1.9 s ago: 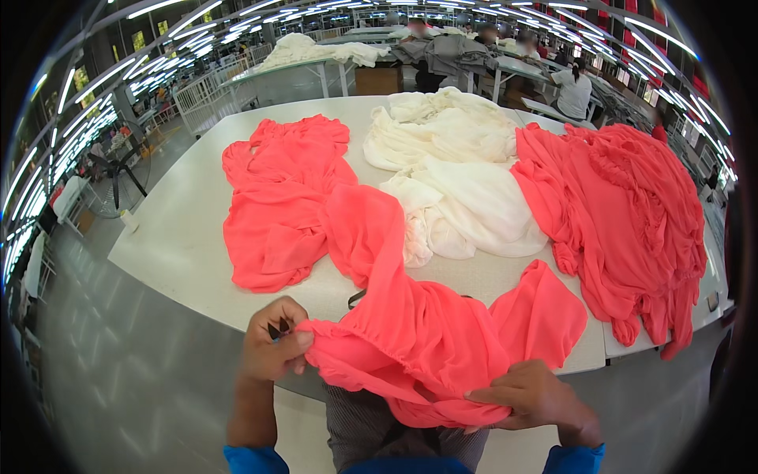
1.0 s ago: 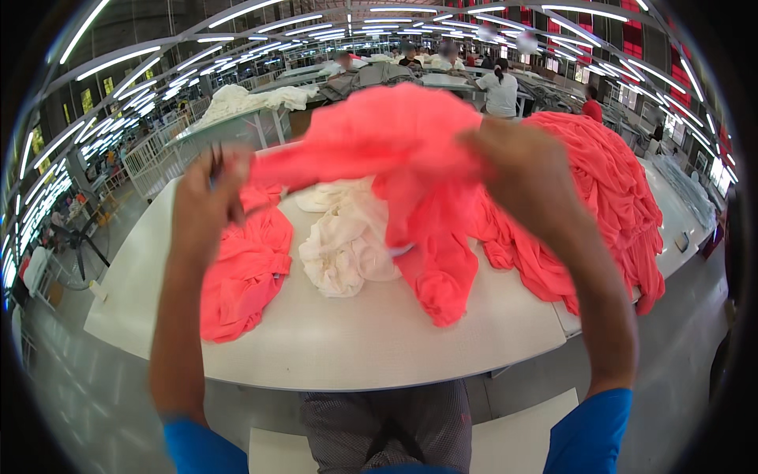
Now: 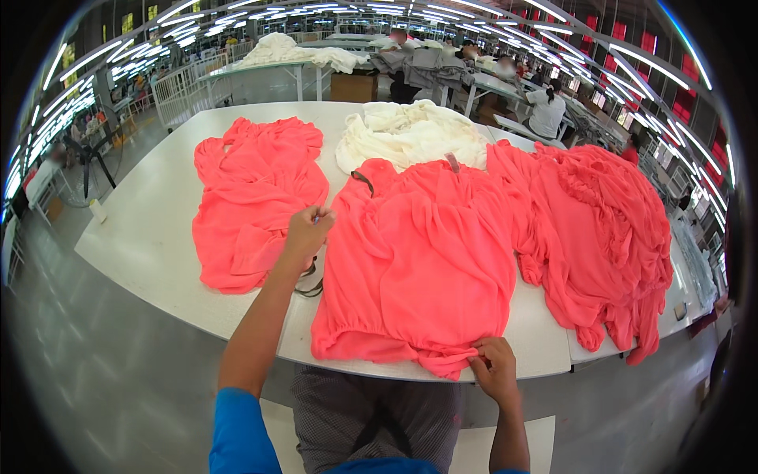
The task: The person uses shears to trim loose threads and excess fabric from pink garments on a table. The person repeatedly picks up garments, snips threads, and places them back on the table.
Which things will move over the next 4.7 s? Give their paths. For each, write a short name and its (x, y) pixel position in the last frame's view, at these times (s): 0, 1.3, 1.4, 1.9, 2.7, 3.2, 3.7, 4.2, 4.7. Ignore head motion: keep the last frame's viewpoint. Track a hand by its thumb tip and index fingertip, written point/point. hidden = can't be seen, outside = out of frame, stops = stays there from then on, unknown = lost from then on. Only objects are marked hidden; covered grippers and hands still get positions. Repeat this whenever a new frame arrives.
pink long-sleeved blouse: (417, 267) (430, 268) (428, 268) (429, 269) (433, 275) (433, 270) stops
thread snips with dark strap: (317, 218) (412, 302) (409, 296) (329, 219) (105, 397) (339, 246) (347, 240) (390, 276) (391, 272)
left hand: (335, 213)/(332, 220) (404, 302)/(416, 295) (406, 297)/(416, 289) (338, 212)/(335, 213) (105, 385)/(100, 382) (363, 245)/(356, 246) (364, 238)/(357, 234) (400, 274)/(406, 251) (394, 270)/(395, 245)
right hand: (471, 358)/(478, 354) (415, 265)/(416, 251) (420, 276)/(415, 262) (413, 290)/(406, 284) (465, 232)/(456, 225) (474, 231)/(464, 224) (455, 244)/(457, 237) (411, 266)/(405, 256) (418, 262)/(412, 263)

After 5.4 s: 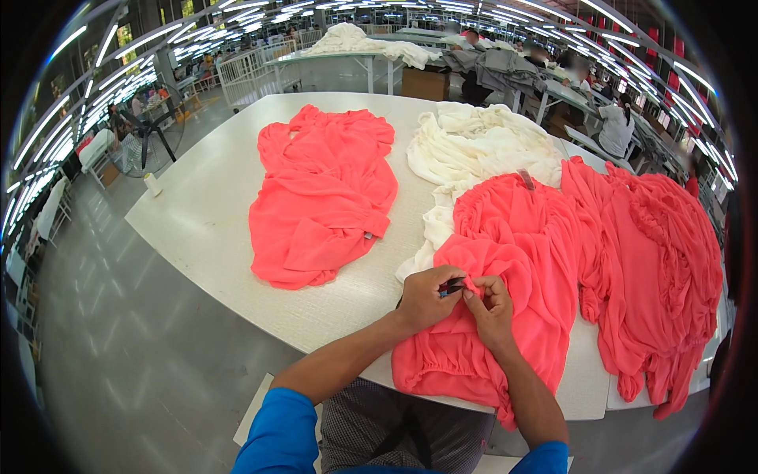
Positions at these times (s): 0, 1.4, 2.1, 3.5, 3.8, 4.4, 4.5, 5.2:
thread snips with dark strap: (450, 287) (430, 261) (431, 268) (422, 262) (433, 272) (445, 290) (444, 290) (439, 276)
left hand: (460, 286)/(462, 273) (451, 275)/(449, 262) (451, 281)/(451, 269) (447, 265)/(443, 262) (458, 277)/(453, 274) (473, 302)/(459, 298) (472, 299)/(461, 296) (458, 282)/(454, 289)
right hand: (465, 292)/(472, 282) (486, 278)/(481, 268) (489, 275)/(487, 278) (472, 295)/(480, 282) (459, 296)/(472, 269) (479, 284)/(472, 290) (484, 282)/(473, 290) (493, 280)/(483, 291)

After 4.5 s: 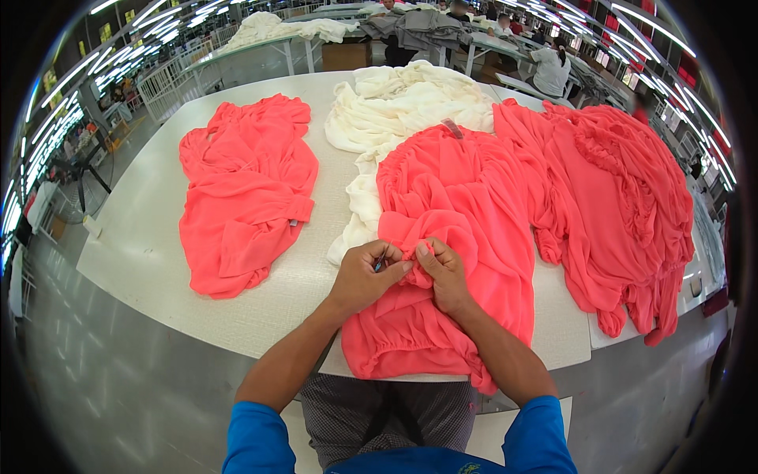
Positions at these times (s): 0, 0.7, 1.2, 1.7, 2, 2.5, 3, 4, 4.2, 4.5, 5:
thread snips with dark strap: (380, 263) (370, 250) (363, 246) (360, 243) (358, 242) (349, 233) (351, 241) (362, 244) (365, 245) stops
left hand: (412, 267)/(400, 266) (392, 253)/(390, 261) (383, 243)/(386, 252) (379, 239)/(383, 249) (377, 237)/(378, 248) (367, 224)/(369, 238) (377, 236)/(370, 248) (381, 243)/(382, 250) stops
right hand: (422, 246)/(413, 257) (432, 242)/(423, 256) (436, 240)/(420, 256) (437, 244)/(414, 259) (416, 263)/(404, 274) (382, 305)/(387, 286) (406, 257)/(408, 262) (412, 258)/(410, 248) (418, 250)/(417, 248) (424, 251)/(420, 250) (410, 272)/(401, 262)

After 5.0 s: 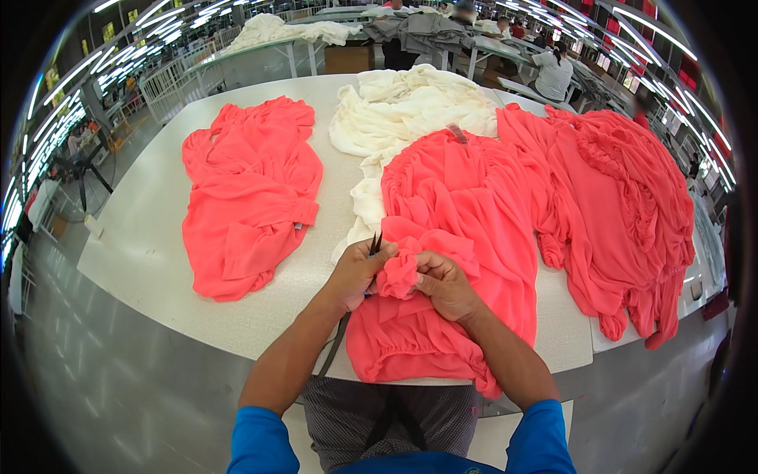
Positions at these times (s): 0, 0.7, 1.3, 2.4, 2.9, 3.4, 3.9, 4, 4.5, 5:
thread snips with dark strap: (374, 248) (375, 249) (372, 259) (372, 252) (370, 252) (372, 261) (379, 258) (376, 258) (373, 255) (353, 245)
left hand: (391, 243)/(392, 254) (395, 246)/(393, 256) (401, 258)/(401, 246) (395, 248)/(387, 257) (398, 252)/(385, 257) (402, 263)/(386, 260) (399, 262)/(391, 258) (396, 262)/(388, 259) (394, 255)/(389, 250) (369, 235)/(367, 233)
right hand: (415, 276)/(406, 267) (408, 283)/(411, 266) (406, 276)/(412, 260) (416, 269)/(412, 245) (414, 269)/(416, 244) (415, 272)/(415, 247) (419, 273)/(420, 249) (419, 273)/(420, 251) (408, 270)/(415, 257) (387, 306)/(384, 285)

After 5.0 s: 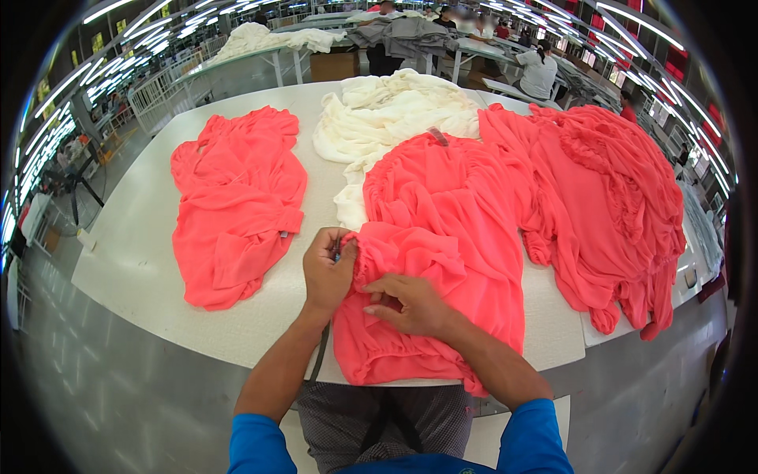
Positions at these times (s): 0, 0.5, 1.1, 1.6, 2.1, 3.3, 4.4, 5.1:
pink long-sleeved blouse: (432, 261) (436, 267) (435, 263) (435, 272) (422, 275) (451, 288) (422, 264) (407, 272)
thread snips with dark strap: (336, 251) (228, 231) (343, 251) (357, 283) (380, 282) (409, 196) (350, 151) (235, 142)
left hand: (352, 240)/(350, 239) (241, 218)/(233, 216) (354, 246)/(352, 238) (381, 268)/(385, 261) (398, 278)/(394, 279) (453, 196)/(442, 162) (375, 139)/(372, 142) (267, 120)/(259, 119)
right hand: (372, 309)/(368, 289) (406, 260)/(409, 243) (441, 215)/(445, 196) (379, 332)/(375, 316) (410, 223)/(423, 206) (497, 160)/(503, 195) (459, 205)/(470, 200) (473, 233)/(471, 217)

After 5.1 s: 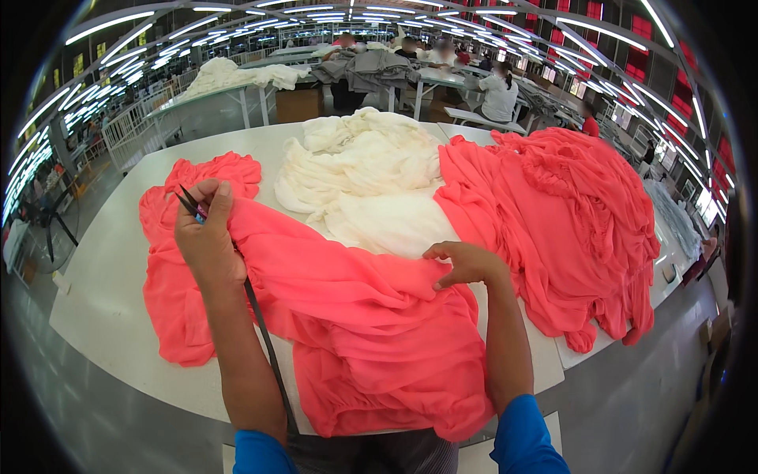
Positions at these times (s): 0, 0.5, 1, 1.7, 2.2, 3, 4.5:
pink long-sleeved blouse: (373, 326) (393, 324) (398, 334) (390, 328) (390, 312) (395, 332) (398, 336)
thread snips with dark strap: (194, 207) (251, 217) (319, 233) (277, 209) (270, 213) (362, 251) (370, 244)
left hand: (224, 184)/(216, 182) (269, 199)/(266, 200) (338, 229)/(330, 225) (324, 198)/(309, 184) (295, 195)/(286, 187) (402, 245)/(389, 234) (403, 248)/(402, 231)
right hand: (439, 277)/(436, 260) (463, 203)/(458, 210) (433, 228)/(418, 215) (395, 283)/(399, 270) (440, 212)/(426, 221) (433, 219)/(422, 201) (428, 228)/(418, 229)

